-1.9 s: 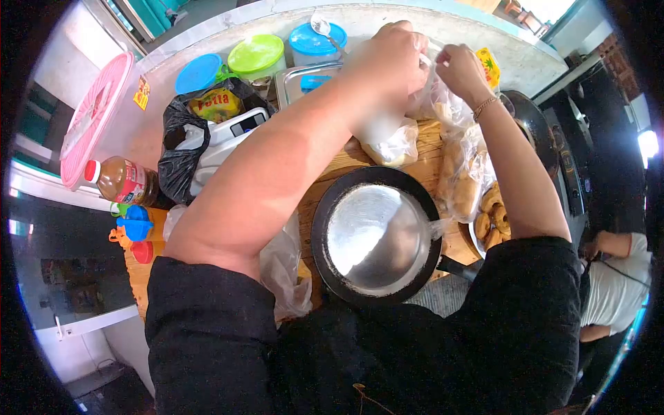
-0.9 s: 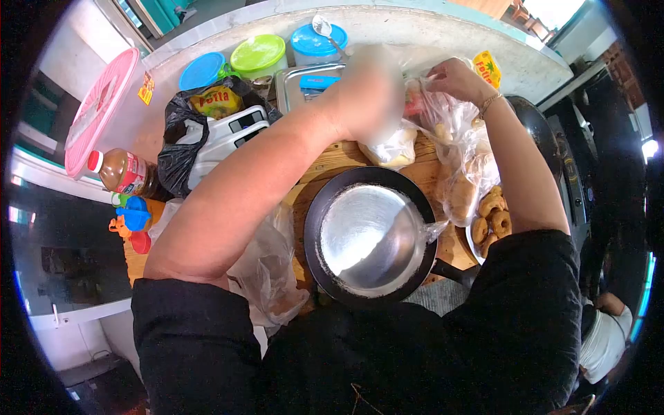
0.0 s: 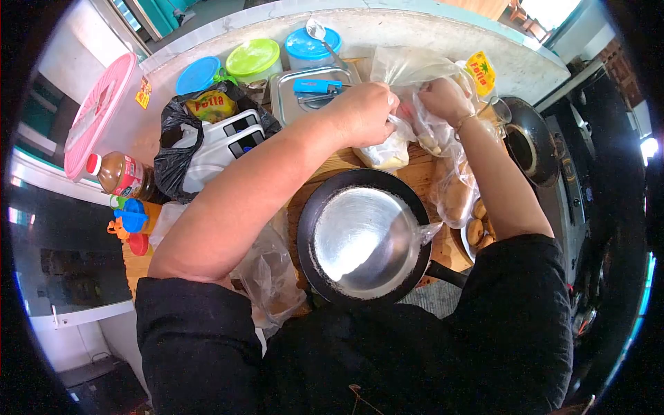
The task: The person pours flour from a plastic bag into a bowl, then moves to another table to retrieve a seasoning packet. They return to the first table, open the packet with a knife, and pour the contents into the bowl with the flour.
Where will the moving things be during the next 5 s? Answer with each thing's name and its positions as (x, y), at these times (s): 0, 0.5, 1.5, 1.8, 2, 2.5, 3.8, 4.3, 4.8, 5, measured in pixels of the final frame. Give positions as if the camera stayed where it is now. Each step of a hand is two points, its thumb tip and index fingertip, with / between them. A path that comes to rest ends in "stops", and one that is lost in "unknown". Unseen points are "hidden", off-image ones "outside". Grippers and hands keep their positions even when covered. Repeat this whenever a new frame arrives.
single red Royco seasoning sachet: hidden hidden (453, 52) (461, 74) (486, 60) (490, 139) hidden hidden (153, 402) (160, 411)
strip of red Royco sachets: (412, 109) (443, 100) (415, 151) (411, 170) (412, 185) (418, 105) hidden hidden hidden hidden
clear plastic bag of seasonings: (434, 122) (437, 118) (474, 153) (474, 153) (474, 153) (474, 153) (427, 121) hidden hidden hidden
left hand: (390, 130)/(384, 118) (381, 133)/(379, 116) (435, 69)/(431, 78) (436, 70)/(406, 83) (422, 51)/(401, 62) (393, 38)/(395, 37) (153, 372)/(135, 338) (175, 411)/(167, 399) (153, 403)/(149, 394) (157, 414)/(156, 407)
right hand: (420, 91)/(427, 93) (447, 82)/(445, 89) (428, 22)/(438, 39) (423, 34)/(444, 55) (477, 21)/(469, 33) (436, 102)/(434, 70) (401, 86)/(410, 82) (139, 394)/(148, 389) (136, 400)/(141, 398) (150, 409)/(153, 406)

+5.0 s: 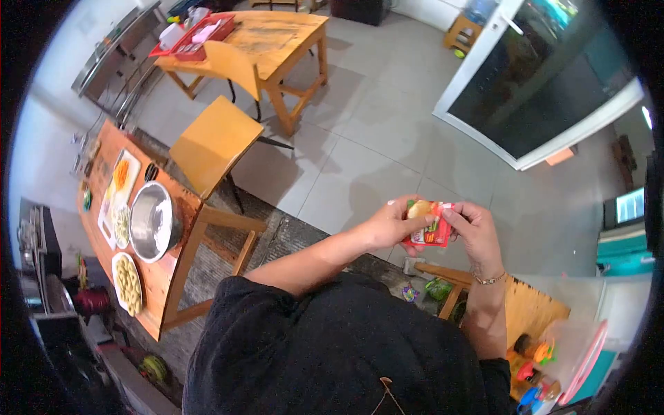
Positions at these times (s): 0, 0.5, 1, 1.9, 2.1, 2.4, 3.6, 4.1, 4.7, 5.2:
single red Royco seasoning sachet: (430, 223) (347, 124) (306, 83) (363, 64) (385, 78) (391, 151) (508, 317) (510, 321) (514, 363) (513, 364)
left hand: (432, 217)/(435, 213) (345, 111)/(348, 116) (298, 80)/(301, 85) (330, 61)/(335, 67) (337, 70)/(341, 76) (393, 127)/(410, 125) (514, 310)/(515, 308) (517, 322)/(517, 321) (527, 360)/(524, 360) (525, 360)/(522, 360)
right hand: (447, 211)/(442, 214) (361, 103)/(361, 109) (316, 67)/(318, 73) (373, 59)/(383, 66) (381, 92)/(387, 99) (395, 144)/(397, 153) (521, 328)/(512, 328) outside outside outside

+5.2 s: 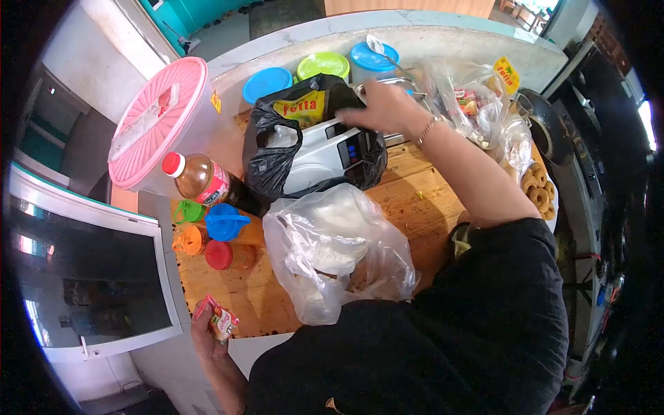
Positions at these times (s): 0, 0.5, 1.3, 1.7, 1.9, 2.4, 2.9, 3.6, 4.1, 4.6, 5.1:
single red Royco seasoning sachet: (220, 319) (223, 320) (224, 334) (223, 328) (220, 324) (225, 321) (228, 319) (229, 326) (231, 324) (230, 322) (233, 318)
black plastic bag with contents: (313, 137) (301, 142) (292, 145) (285, 149) (292, 144) (295, 138) (286, 141) stops
metal spoon: (387, 56) (387, 56) (387, 56) (387, 56) (387, 56) (387, 56) (387, 56) (409, 66) (384, 81) (387, 78) (454, 82)
left hand: (206, 305)/(210, 303) (206, 306)/(211, 303) (207, 322)/(210, 318) (206, 315)/(211, 309) (205, 311)/(207, 306) (207, 307)/(212, 301) (212, 307)/(214, 303) (211, 312)/(215, 309) (215, 311)/(218, 309) (214, 310)/(216, 308) (219, 305)/(220, 304)
right hand: (355, 109)/(369, 106) (329, 89)/(318, 64) (258, 81)/(251, 83) (232, 100)/(232, 98) (270, 42)/(262, 16) (338, 178)/(355, 143) (393, 112)/(385, 103) (410, 64)/(414, 64) (393, 82)/(398, 79) (404, 67)/(403, 66) (470, 73)/(465, 79)

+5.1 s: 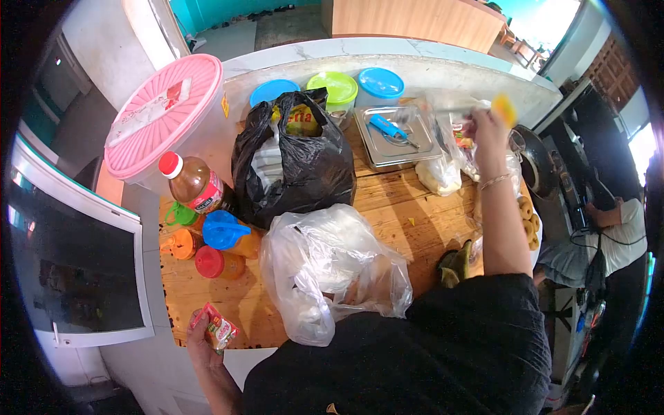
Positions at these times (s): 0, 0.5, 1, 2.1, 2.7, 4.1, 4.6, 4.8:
single red Royco seasoning sachet: (219, 328) (214, 332) (221, 327) (209, 345) (190, 385) outside outside outside
metal spoon: (456, 116) (405, 133) (399, 144) (389, 147) hidden hidden hidden hidden
small blue utensil: (387, 127) (387, 127) (396, 129) (398, 135) hidden hidden hidden hidden
left hand: (205, 314)/(206, 312) (200, 318)/(201, 316) (204, 312)/(205, 310) (191, 333)/(194, 328) (182, 376)/(183, 377) outside outside outside
right hand: (474, 109)/(468, 114) (432, 143)/(432, 153) (402, 137)/(408, 132) (410, 107)/(412, 101) outside outside outside outside

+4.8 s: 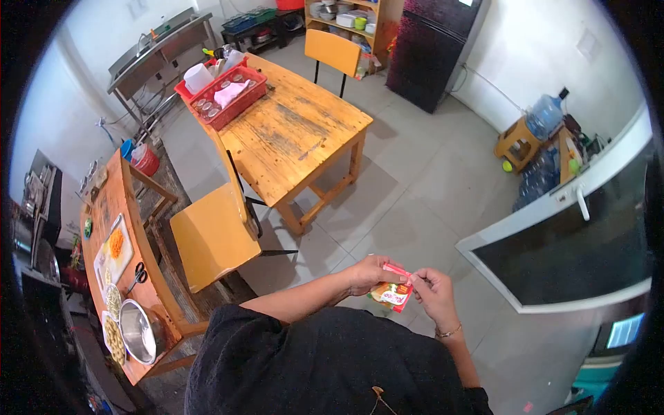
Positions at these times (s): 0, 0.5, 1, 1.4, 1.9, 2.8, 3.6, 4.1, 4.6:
single red Royco seasoning sachet: (392, 288) (441, 178) (439, 91) (443, 61) (419, 35) (340, 4) (286, 2) (267, 10) (251, 20)
left hand: (407, 276)/(405, 272) (447, 170)/(442, 172) (443, 87)/(442, 91) (448, 59)/(448, 63) (420, 30)/(421, 35) (339, 2)/(340, 5) (284, 1)/(283, 3) (264, 10)/(264, 12) (248, 20)/(248, 22)
right hand: (414, 278)/(411, 281) (452, 167)/(452, 173) (445, 83)/(445, 87) (450, 58)/(450, 62) (421, 32)/(422, 35) outside outside outside (227, 33)/(222, 34)

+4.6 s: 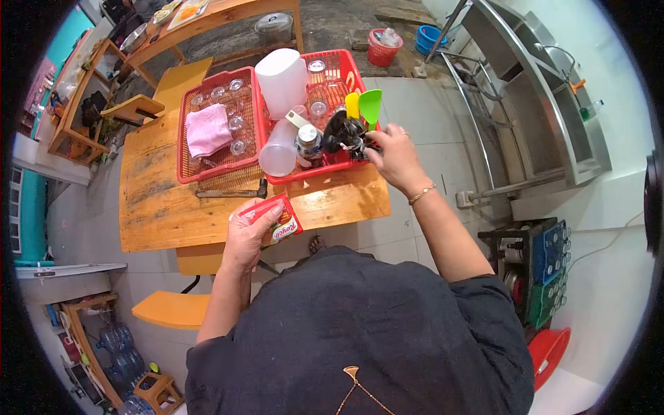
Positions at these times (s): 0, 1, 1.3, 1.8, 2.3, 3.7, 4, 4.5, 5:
single red Royco seasoning sachet: (277, 220) (299, 182) (316, 163) (312, 159) (289, 169) (270, 182) (274, 185) (272, 192) (288, 191)
black-handled kitchen knife: (365, 140) (395, 97) (419, 102) (359, 129) (310, 159) (376, 135) (387, 128) (366, 110) hidden
left hand: (277, 209)/(277, 207) (297, 171)/(295, 171) (320, 148)/(319, 151) (316, 148)/(315, 150) (293, 162)/(292, 161) (277, 177)/(277, 174) (281, 179)/(281, 177) (280, 186)/(278, 184) (296, 183)/(294, 183)
right hand: (368, 153)/(371, 138) (428, 92)/(430, 93) (440, 130)/(420, 114) (368, 135)/(360, 134) (311, 163)/(300, 143) (391, 141)/(384, 132) (364, 131)/(366, 128) (346, 124)/(351, 118) (334, 112)/(337, 109)

